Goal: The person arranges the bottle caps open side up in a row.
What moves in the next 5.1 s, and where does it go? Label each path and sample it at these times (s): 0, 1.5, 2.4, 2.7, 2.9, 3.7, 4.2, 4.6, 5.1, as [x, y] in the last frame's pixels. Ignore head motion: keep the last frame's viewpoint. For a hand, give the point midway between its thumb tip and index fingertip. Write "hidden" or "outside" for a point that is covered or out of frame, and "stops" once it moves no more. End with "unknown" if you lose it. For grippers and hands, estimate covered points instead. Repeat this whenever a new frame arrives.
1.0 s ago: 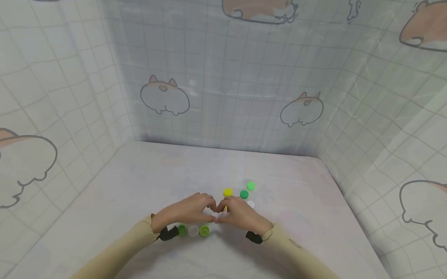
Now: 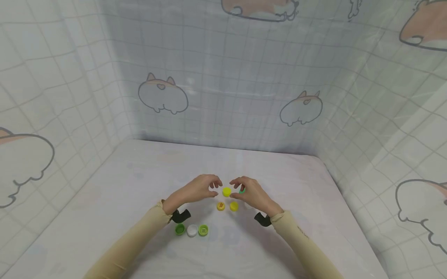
gold bottle cap: [221, 206] [221, 206] [220, 206] [220, 206] [219, 205] [221, 192] [222, 188] stops
left hand: [213, 192] [210, 204] [211, 209] [211, 209] [211, 209] [216, 196] [215, 190] stops
right hand: [224, 192] [214, 206] [214, 209] [213, 208] [213, 208] [216, 194] [218, 189] [219, 187] [218, 191]

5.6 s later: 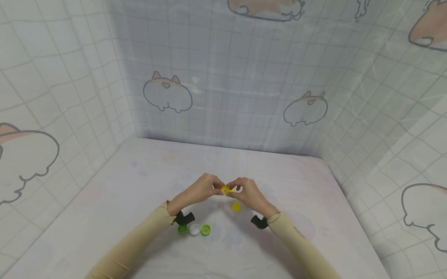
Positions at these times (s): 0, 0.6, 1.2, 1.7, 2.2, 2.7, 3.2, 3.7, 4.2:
gold bottle cap: [225, 189] [226, 191] [225, 200] [221, 211] [218, 224] [217, 228] stops
left hand: [218, 193] [219, 195] [217, 204] [213, 216] [212, 228] [210, 232] [210, 233] [212, 234] [220, 218]
right hand: [220, 193] [221, 194] [220, 205] [217, 215] [213, 227] [212, 230] [212, 231] [212, 233] [220, 218]

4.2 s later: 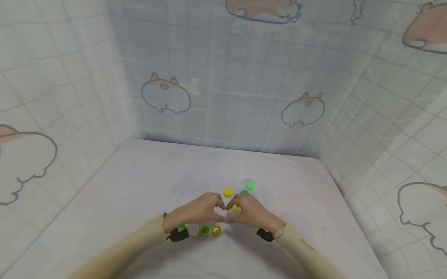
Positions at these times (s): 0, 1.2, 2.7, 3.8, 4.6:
yellow bottle cap: [235, 208] [235, 208] [236, 206] [236, 204] [235, 194]
left hand: [219, 218] [225, 200] [227, 210] [228, 209] [228, 195]
right hand: [220, 218] [235, 197] [230, 210] [230, 207] [230, 194]

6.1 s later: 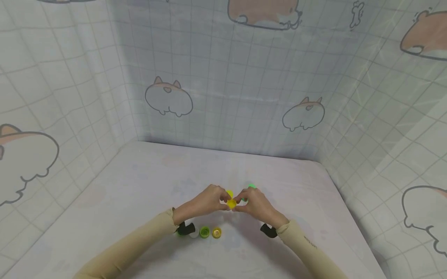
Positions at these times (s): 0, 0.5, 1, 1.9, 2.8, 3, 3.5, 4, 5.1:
yellow bottle cap: [231, 204] [230, 221] [228, 231] stops
left hand: [225, 208] [222, 225] [219, 235] [220, 236] [219, 217] [216, 211] [215, 198] [219, 192] [220, 196]
right hand: [227, 209] [225, 225] [223, 234] [223, 234] [227, 217] [228, 210] [230, 196] [224, 195] [223, 196]

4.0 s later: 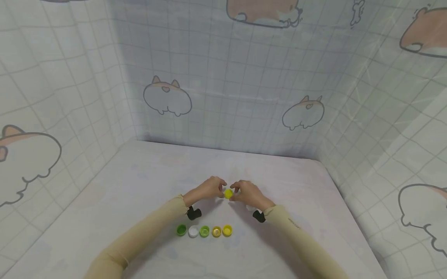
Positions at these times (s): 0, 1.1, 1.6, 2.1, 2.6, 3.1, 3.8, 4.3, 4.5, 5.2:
lemon-yellow bottle cap: [228, 194] [228, 193] [229, 193] [228, 191] [227, 192] [228, 192] [230, 198] [231, 199] [233, 201] [242, 217]
left hand: [219, 193] [220, 197] [221, 195] [221, 195] [220, 193] [220, 195] [223, 202] [225, 202] [226, 203] [235, 220]
right hand: [224, 196] [223, 196] [224, 196] [223, 194] [223, 192] [222, 194] [225, 201] [226, 203] [228, 204] [237, 221]

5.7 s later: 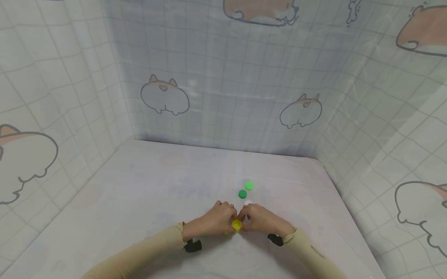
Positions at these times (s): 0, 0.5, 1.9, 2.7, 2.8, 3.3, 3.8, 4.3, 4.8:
left hand: [230, 229] [229, 232] [234, 228] [240, 209] [240, 207] [242, 208] [242, 209] [241, 209] [238, 210]
right hand: [233, 228] [233, 231] [235, 227] [247, 207] [247, 206] [245, 208] [245, 209] [244, 209] [241, 208]

